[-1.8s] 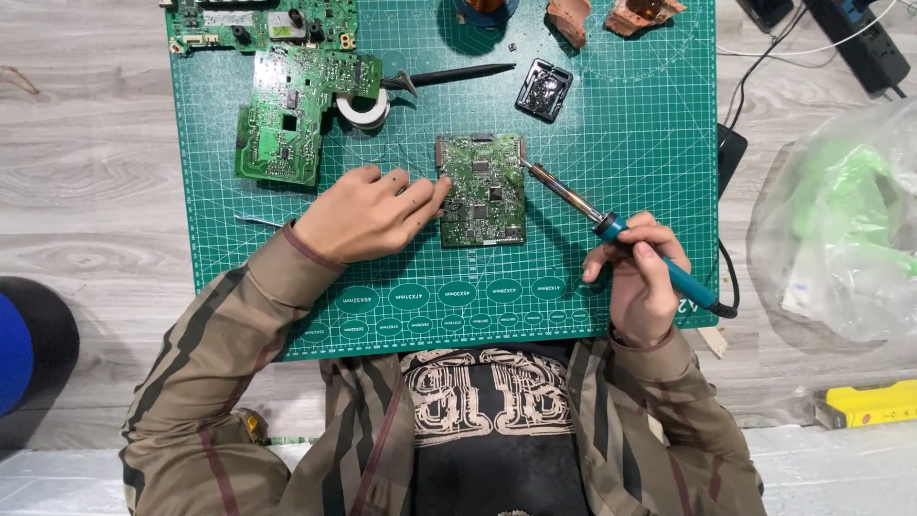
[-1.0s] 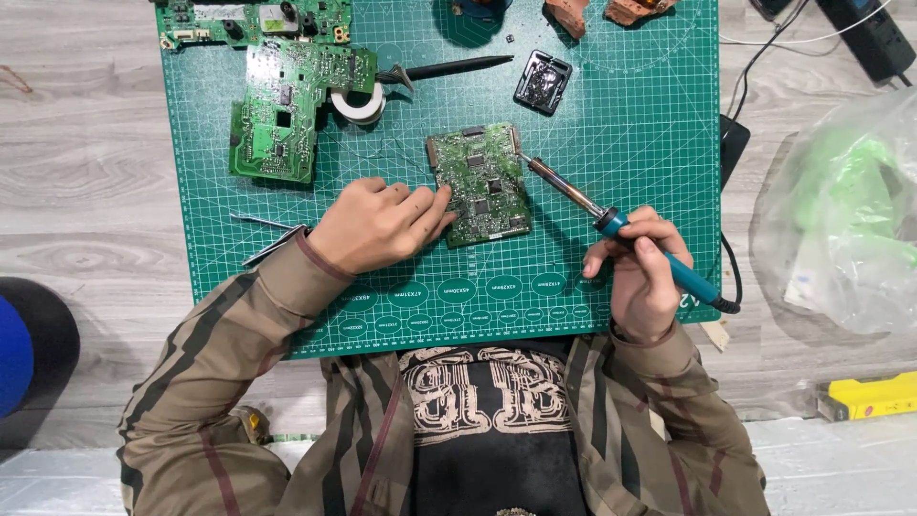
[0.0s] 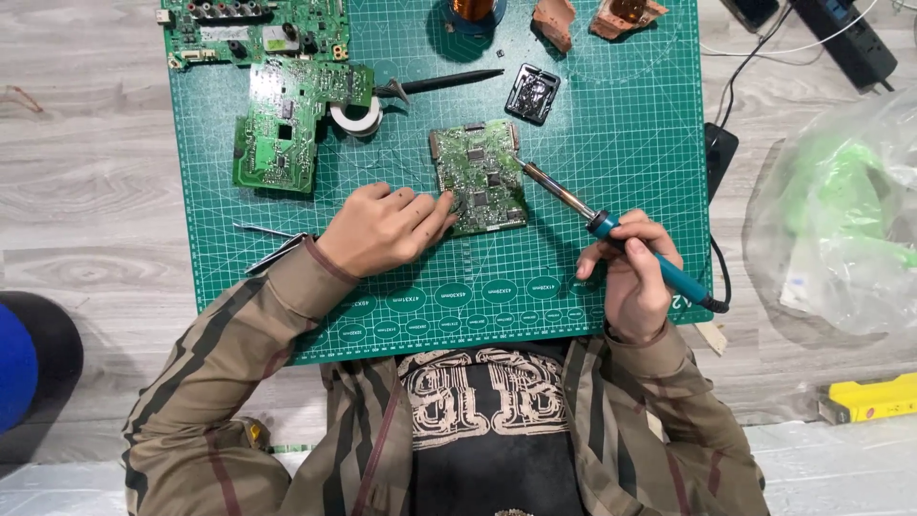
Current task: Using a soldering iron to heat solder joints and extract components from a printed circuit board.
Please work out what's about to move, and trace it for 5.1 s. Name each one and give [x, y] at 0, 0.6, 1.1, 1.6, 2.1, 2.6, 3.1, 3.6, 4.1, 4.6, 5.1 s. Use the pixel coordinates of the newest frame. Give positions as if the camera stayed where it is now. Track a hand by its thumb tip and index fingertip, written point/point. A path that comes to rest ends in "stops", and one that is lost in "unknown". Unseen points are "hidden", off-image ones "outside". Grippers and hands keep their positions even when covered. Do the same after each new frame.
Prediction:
teal-handled soldering iron: [606, 225] [608, 221] [609, 222] [635, 210] [696, 74] [659, 96] [659, 95] [657, 97] [662, 97] [666, 92] [670, 91]
small rectangular green circuit board: [479, 178] [479, 176] [474, 184] [482, 167] [483, 160] [482, 156] [482, 158] [480, 155] [471, 154] [479, 160] [479, 160]
metal tweezers: hidden hidden [449, 244] [458, 251] [456, 245] [456, 241] [463, 254] [465, 251] [457, 250] [492, 100] [514, 80]
left hand: [449, 211]/[447, 194] [445, 197]/[442, 192] [464, 246]/[455, 215] [476, 223]/[453, 225] [472, 225]/[466, 216] [464, 213]/[454, 212] [468, 223]/[499, 216] [466, 224]/[481, 211] [468, 219]/[461, 213] [481, 98]/[473, 87] [505, 79]/[507, 70]
right hand: [639, 240]/[615, 238] [639, 239]/[616, 236] [640, 239]/[617, 238] [667, 227]/[644, 220] [731, 95]/[718, 78] [692, 116]/[676, 105] [693, 115]/[679, 101] [688, 114]/[672, 104] [694, 116]/[679, 105] [701, 107]/[682, 98] [705, 106]/[687, 97]

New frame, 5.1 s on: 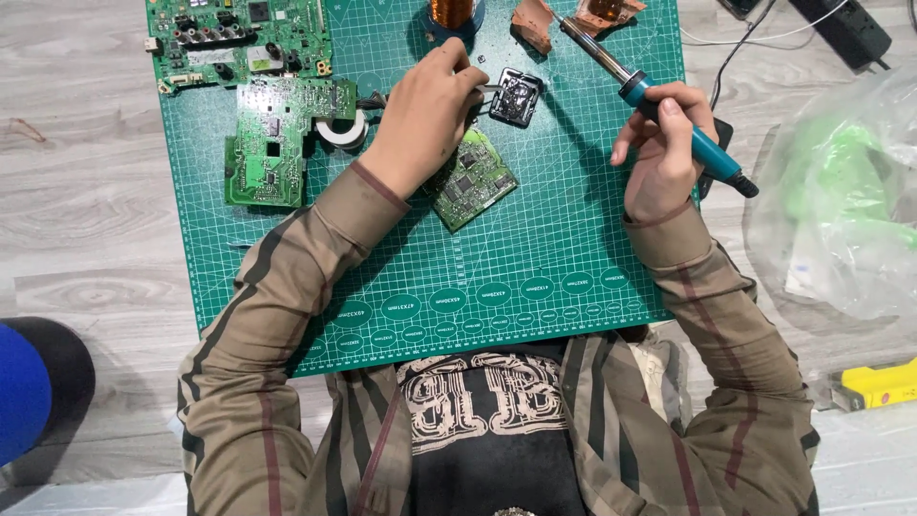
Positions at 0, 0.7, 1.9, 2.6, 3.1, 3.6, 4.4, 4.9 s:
teal-handled soldering iron: [638, 90] [637, 90] [640, 93] [639, 94] [642, 93] [634, 204] [564, 263] [556, 260]
left hand: [476, 89]/[477, 80] [481, 87]/[478, 82] [481, 89]/[477, 84] [485, 93]/[481, 88] [485, 88]/[481, 82] [424, 181]/[434, 180] [415, 188]/[438, 193] [416, 189]/[441, 195]
right hand: [673, 103]/[654, 95] [672, 105]/[655, 95] [675, 106]/[657, 98] [673, 108]/[656, 98] [679, 106]/[660, 98] [674, 215]/[652, 210] [584, 277]/[565, 276] [575, 277]/[556, 276]

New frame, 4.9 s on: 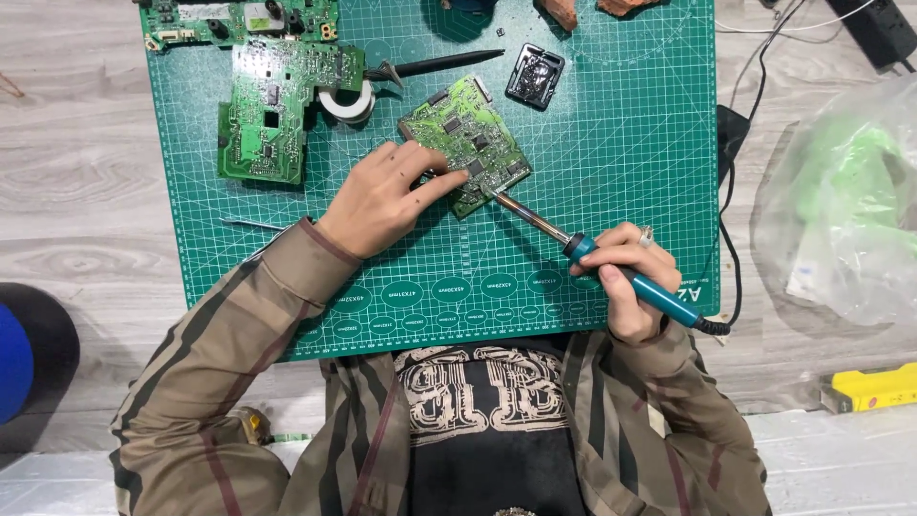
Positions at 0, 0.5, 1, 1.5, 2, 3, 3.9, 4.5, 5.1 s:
teal-handled soldering iron: [582, 249] [578, 250] [580, 251] [577, 251] [583, 249] [589, 247] [572, 259] [537, 276] [533, 278]
left hand: [437, 166]/[463, 174] [436, 166]/[462, 174] [438, 166]/[467, 174] [436, 167]/[465, 176] [433, 166]/[466, 167] [449, 204]/[459, 190] [437, 204]/[449, 196] stops
right hand: [602, 268]/[580, 266] [600, 269]/[578, 270] [598, 269]/[577, 268] [592, 270]/[571, 269] [600, 270]/[579, 269] [609, 263]/[588, 261] [586, 279]/[569, 276] [541, 305]/[531, 299] [537, 309]/[528, 298]

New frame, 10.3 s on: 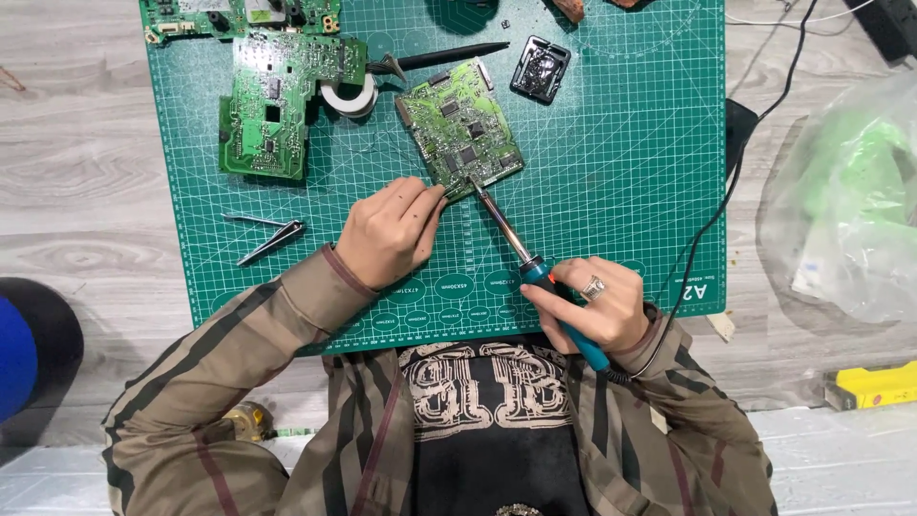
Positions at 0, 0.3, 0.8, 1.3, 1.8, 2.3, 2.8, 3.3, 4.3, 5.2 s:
teal-handled soldering iron: [534, 272] [534, 271] [536, 273] [535, 274] [537, 269] [556, 264] [651, 228] [645, 224] [628, 227] [629, 230]
left hand: [439, 192]/[441, 188] [439, 191]/[441, 186] [441, 191]/[442, 186] [441, 192]/[443, 188] [444, 194]/[446, 189] [459, 192]/[457, 188] [462, 131]/[456, 142] [473, 149]/[458, 152] [479, 142]/[461, 145] [481, 146]/[467, 148]
right hand: [541, 299]/[532, 293] [540, 299]/[533, 292] [543, 298]/[533, 293] [542, 297]/[531, 293] [542, 296]/[532, 289] [563, 288]/[547, 286] [661, 256]/[642, 241] [654, 249]/[636, 237] [638, 250]/[621, 240] [639, 255]/[623, 245]

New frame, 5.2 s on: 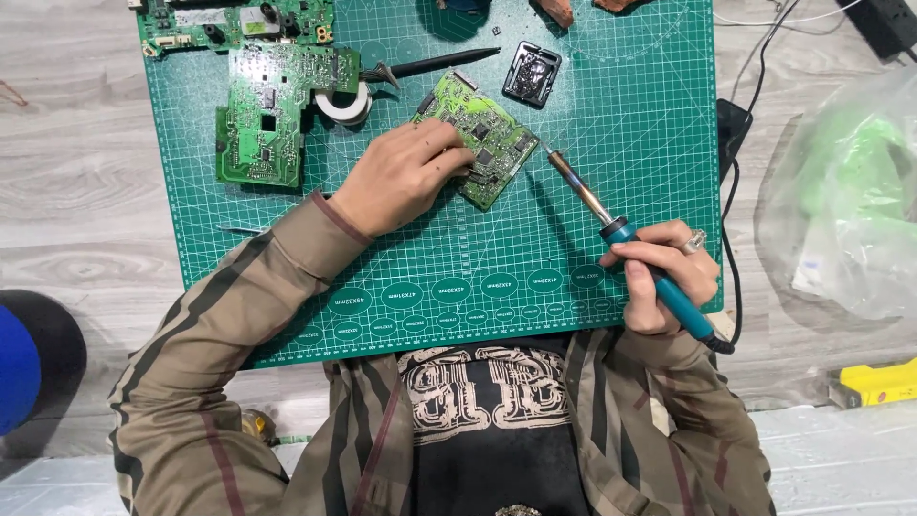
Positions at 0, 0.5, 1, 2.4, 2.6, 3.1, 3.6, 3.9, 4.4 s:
teal-handled soldering iron: [619, 234] [595, 250] [597, 244] [598, 240] [590, 245] [560, 257] stops
small rectangular green circuit board: [470, 140] [469, 140] [469, 140] [452, 163] stops
left hand: [473, 156]/[460, 158] [474, 162]/[467, 165] [476, 147]/[467, 158] [457, 180]/[452, 179] [467, 168]/[466, 166] [467, 163]/[468, 160] [470, 164]/[467, 168] stops
right hand: [629, 257]/[614, 248] [605, 266]/[590, 266] [609, 266]/[593, 261] [609, 262]/[593, 257] [600, 268]/[586, 263] [562, 280]/[556, 273] [559, 281]/[548, 276] stops

